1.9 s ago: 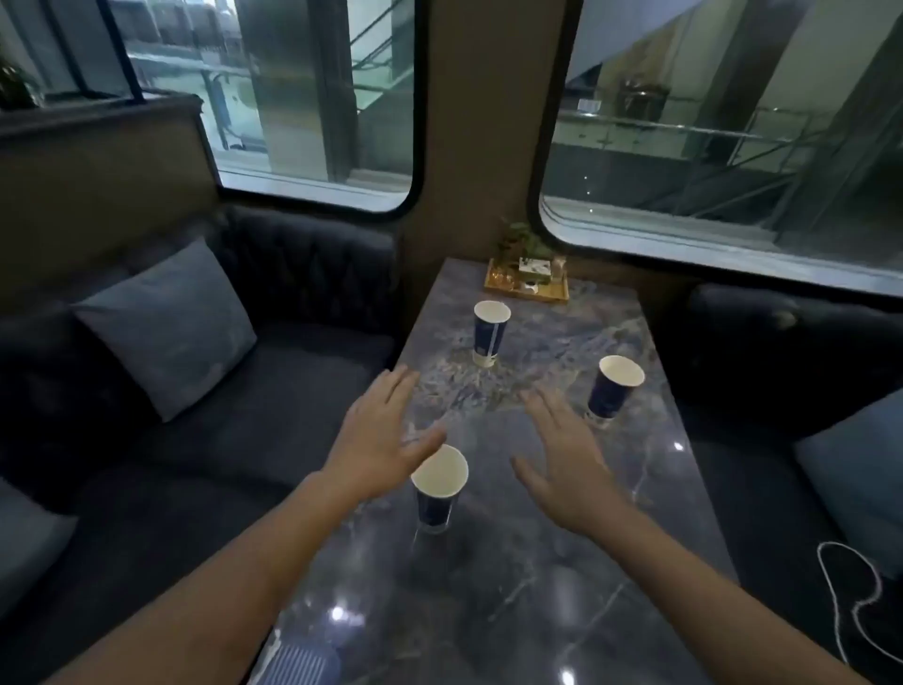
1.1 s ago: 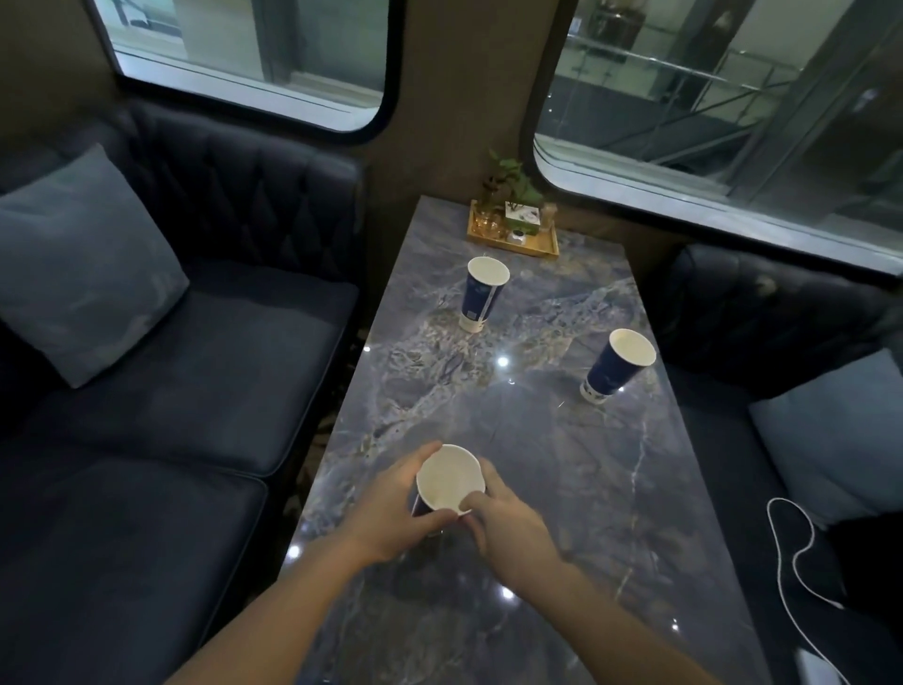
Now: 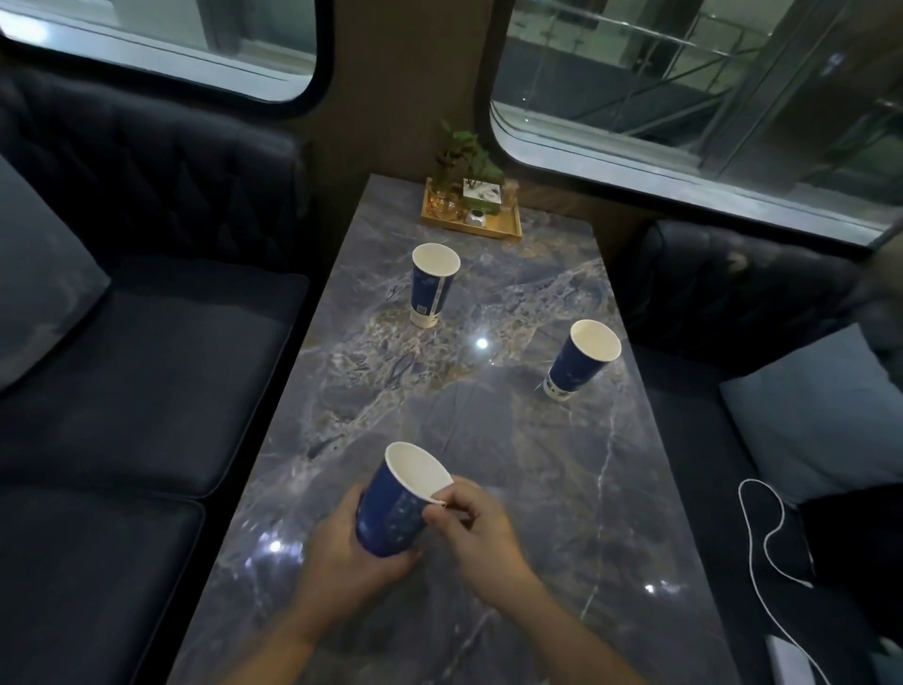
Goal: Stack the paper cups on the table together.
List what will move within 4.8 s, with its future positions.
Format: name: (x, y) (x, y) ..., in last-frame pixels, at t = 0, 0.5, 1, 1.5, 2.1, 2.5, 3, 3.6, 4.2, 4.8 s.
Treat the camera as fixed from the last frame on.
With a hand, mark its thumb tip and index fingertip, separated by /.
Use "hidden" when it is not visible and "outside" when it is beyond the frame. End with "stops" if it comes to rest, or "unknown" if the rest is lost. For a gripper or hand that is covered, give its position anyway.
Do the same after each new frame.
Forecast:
blue paper cup: (397, 504) (410, 475) (403, 464) (400, 478) (387, 512) (389, 558) (386, 584) (412, 570) (414, 588) (403, 562)
blue paper cup: (580, 359) (580, 359) (576, 359) (582, 368) (547, 375) (516, 379) (504, 424) (518, 491) (442, 551) (430, 534)
left hand: (419, 560)/(392, 488) (420, 527)/(406, 468) (413, 508)/(398, 460) (424, 483)/(410, 468) (410, 505)/(407, 503) (389, 551)/(409, 556) (363, 603)/(389, 584) (352, 566)/(374, 540) (373, 580)/(397, 559) (359, 554)/(378, 550)
right hand: (424, 510)/(427, 517) (464, 468)/(453, 460) (578, 354)/(581, 334) (576, 368)/(586, 368) (566, 382)/(572, 381) (559, 392)/(548, 383) (541, 427)/(524, 430) (530, 470)/(517, 490) (463, 497)/(459, 545) (449, 475)/(445, 523)

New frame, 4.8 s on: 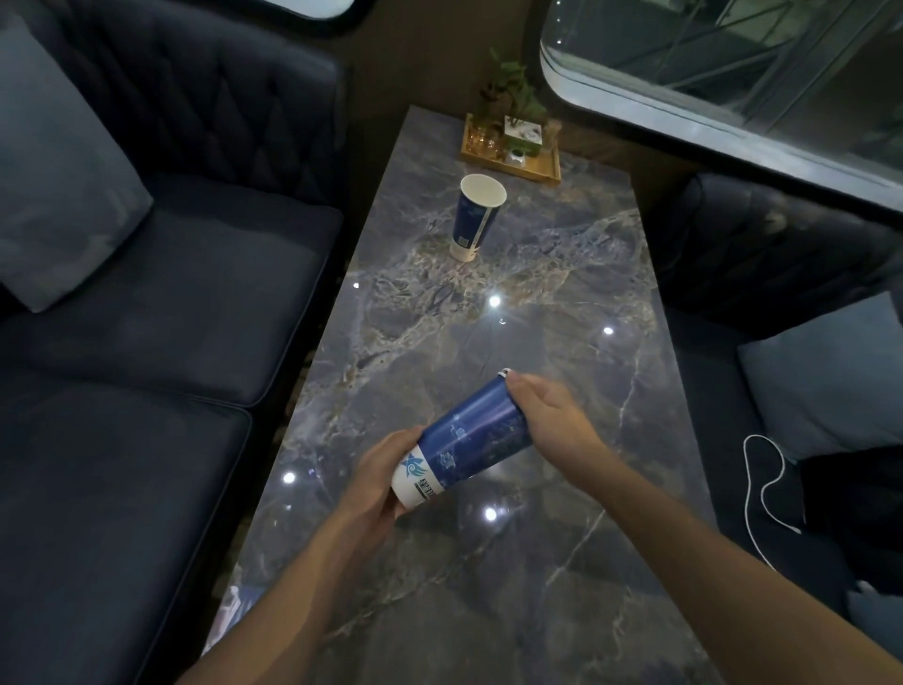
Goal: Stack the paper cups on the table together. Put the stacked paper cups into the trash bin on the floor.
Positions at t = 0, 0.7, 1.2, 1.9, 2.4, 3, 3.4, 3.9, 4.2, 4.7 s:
blue paper cup: (460, 443) (417, 355) (403, 324) (402, 358) (407, 389) (427, 410) (453, 441) (467, 512) (493, 586) outside
blue paper cup: (473, 435) (425, 348) (409, 318) (409, 351) (415, 382) (438, 402) (463, 435) (478, 506) (503, 582) outside
blue paper cup: (476, 216) (476, 216) (474, 213) (491, 240) (520, 269) (525, 322) (471, 421) (481, 493) (502, 563) outside
left hand: (424, 431)/(433, 438) (383, 354)/(390, 360) (373, 327)/(381, 328) (368, 355)/(371, 360) (365, 389)/(375, 390) (383, 409)/(389, 410) (416, 428)/(419, 432) (431, 495)/(427, 495) (465, 561)/(447, 554) outside
right hand: (509, 369)/(503, 408) (499, 285)/(491, 287) (474, 210)/(473, 191) (511, 220)/(510, 222) (559, 236)/(559, 246) (567, 283)/(564, 294) (500, 386)/(499, 404) (519, 470)/(514, 484) (556, 552)/(565, 595) outside

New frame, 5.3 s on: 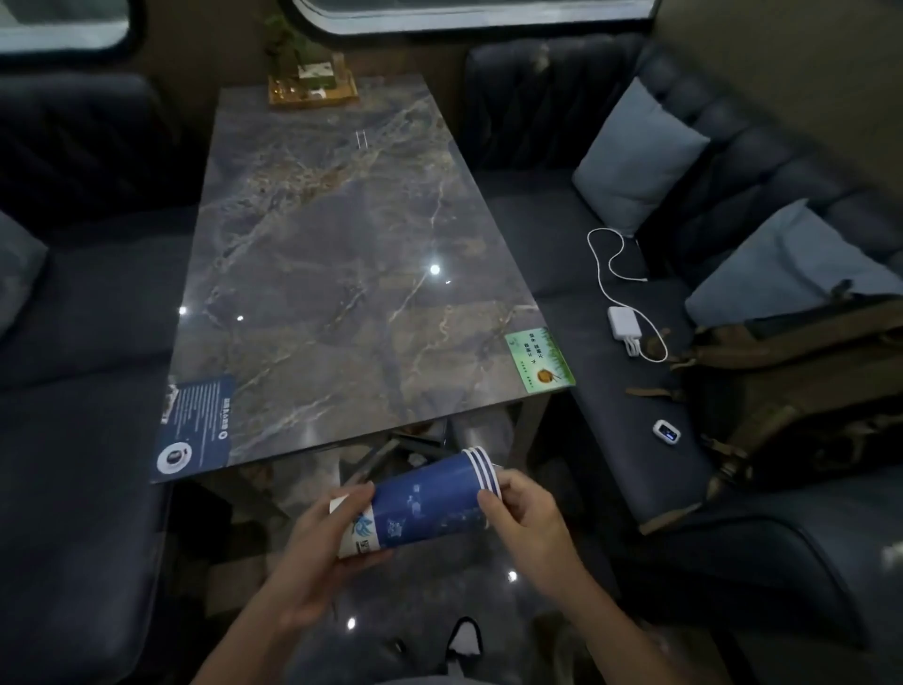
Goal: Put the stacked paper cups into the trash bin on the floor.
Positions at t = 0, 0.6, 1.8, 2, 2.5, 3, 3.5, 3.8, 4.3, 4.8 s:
blue paper cup: (413, 506) (362, 602) outside outside (646, 666) (621, 646) (612, 629) (607, 634) (611, 625) hidden
blue paper cup: (422, 503) (372, 599) outside outside (651, 666) (626, 645) (617, 629) (609, 634) (613, 624) hidden
blue paper cup: (430, 500) (381, 595) outside outside (657, 666) (630, 645) (622, 629) (611, 633) (615, 623) hidden
left hand: (376, 492)/(379, 491) (320, 602)/(327, 589) outside outside outside/(603, 677) (595, 668)/(592, 667) (590, 653)/(587, 652) (589, 651)/(584, 649) outside/(576, 669) (509, 665)/(520, 629)
right hand: (483, 491)/(477, 489) (437, 597)/(426, 593) outside outside outside/(678, 677) (664, 649)/(662, 655) (624, 648)/(624, 645) (613, 656)/(610, 653) (612, 667)/(610, 665) (580, 640)/(578, 631)

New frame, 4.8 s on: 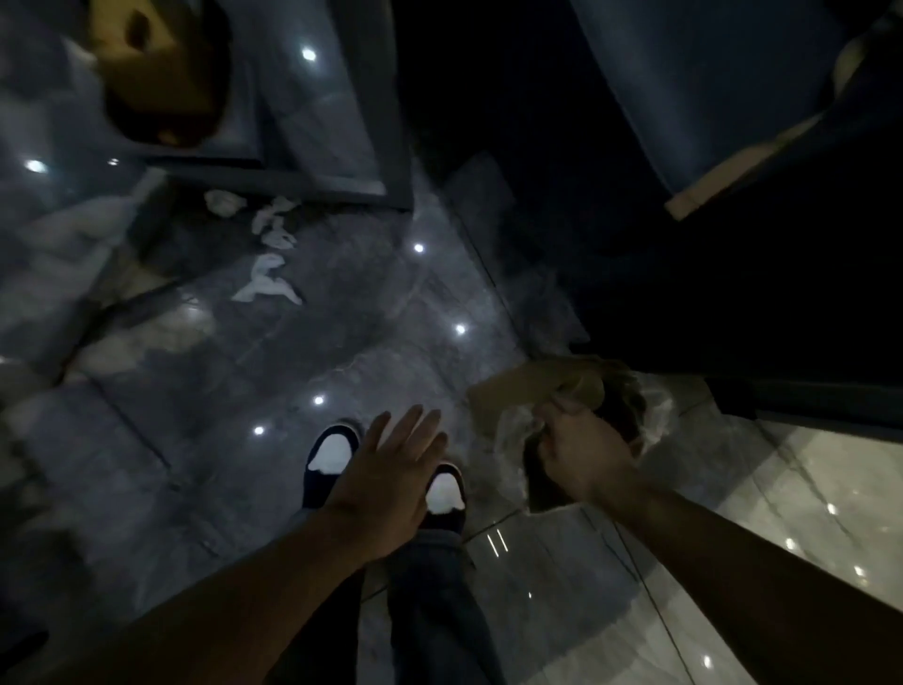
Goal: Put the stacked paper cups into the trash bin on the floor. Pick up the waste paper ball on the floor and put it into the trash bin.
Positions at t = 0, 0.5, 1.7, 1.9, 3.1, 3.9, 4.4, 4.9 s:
long crumpled white tissue: (267, 288) (267, 288) (267, 288) (284, 290) (185, 268) (168, 256) (190, 250) hidden
small white tissue scrap: (267, 263) (267, 263) (267, 263) (267, 263) (267, 263) (239, 277) (212, 274) (179, 276)
left hand: (415, 508)/(431, 444) (236, 471)/(233, 427) (223, 280)/(224, 275) (247, 295)/(252, 283) (169, 245)/(181, 241) (137, 212)/(163, 244) (181, 214)/(200, 228) (166, 211)/(170, 231)
right hand: (540, 438)/(534, 420) (350, 383)/(330, 330) (291, 261)/(259, 249) (301, 274)/(275, 268) (297, 279)/(264, 272) (279, 272)/(240, 265) (249, 266)/(192, 250) (252, 262)/(199, 241)

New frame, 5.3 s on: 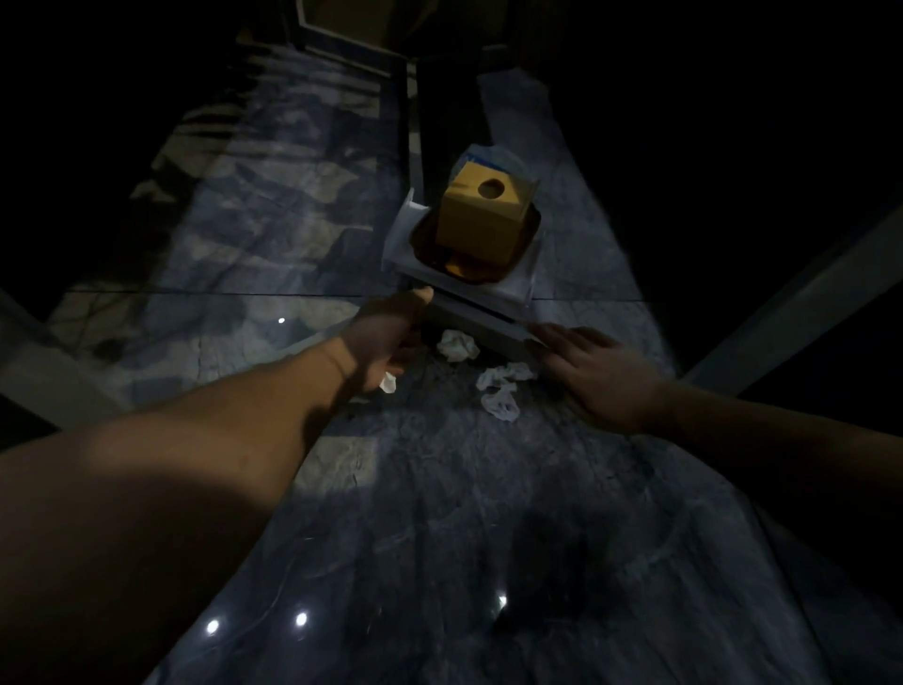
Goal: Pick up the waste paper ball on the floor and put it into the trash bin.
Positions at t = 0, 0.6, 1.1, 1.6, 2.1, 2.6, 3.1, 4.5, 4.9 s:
small white tissue scrap: (388, 383) (393, 392) (382, 407) (393, 389) (394, 386) (394, 389) (365, 405) (388, 398) (389, 406)
twisted white tissue: (502, 387) (495, 389) (492, 408) (521, 409) (543, 401) hidden hidden hidden hidden
left hand: (429, 288)/(416, 318) (419, 300)/(405, 328) (409, 319)/(397, 345) (425, 293)/(414, 325) (431, 285)/(420, 320) (431, 287)/(418, 322) (393, 309)/(379, 340) (427, 300)/(415, 332) (423, 317)/(413, 344)
right hand: (560, 390)/(540, 345) (514, 409)/(497, 364) (491, 408)/(481, 395) (511, 406)/(509, 414) (529, 398)/(512, 400) (515, 385)/(509, 389) (443, 379)/(434, 339) (478, 399)/(513, 404) (477, 398)/(510, 405)

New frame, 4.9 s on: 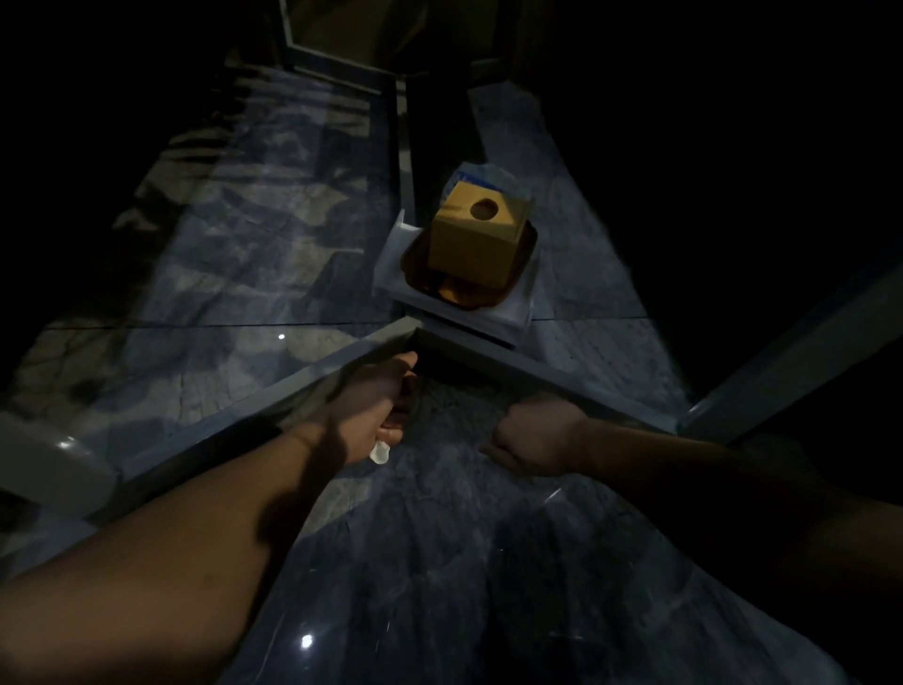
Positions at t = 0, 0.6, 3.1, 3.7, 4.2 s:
small white tissue scrap: (380, 452) (408, 576) hidden hidden hidden
left hand: (415, 352)/(404, 384) (431, 453)/(422, 487) unknown
right hand: (475, 436)/(512, 441) (500, 507)/(529, 526) outside unknown

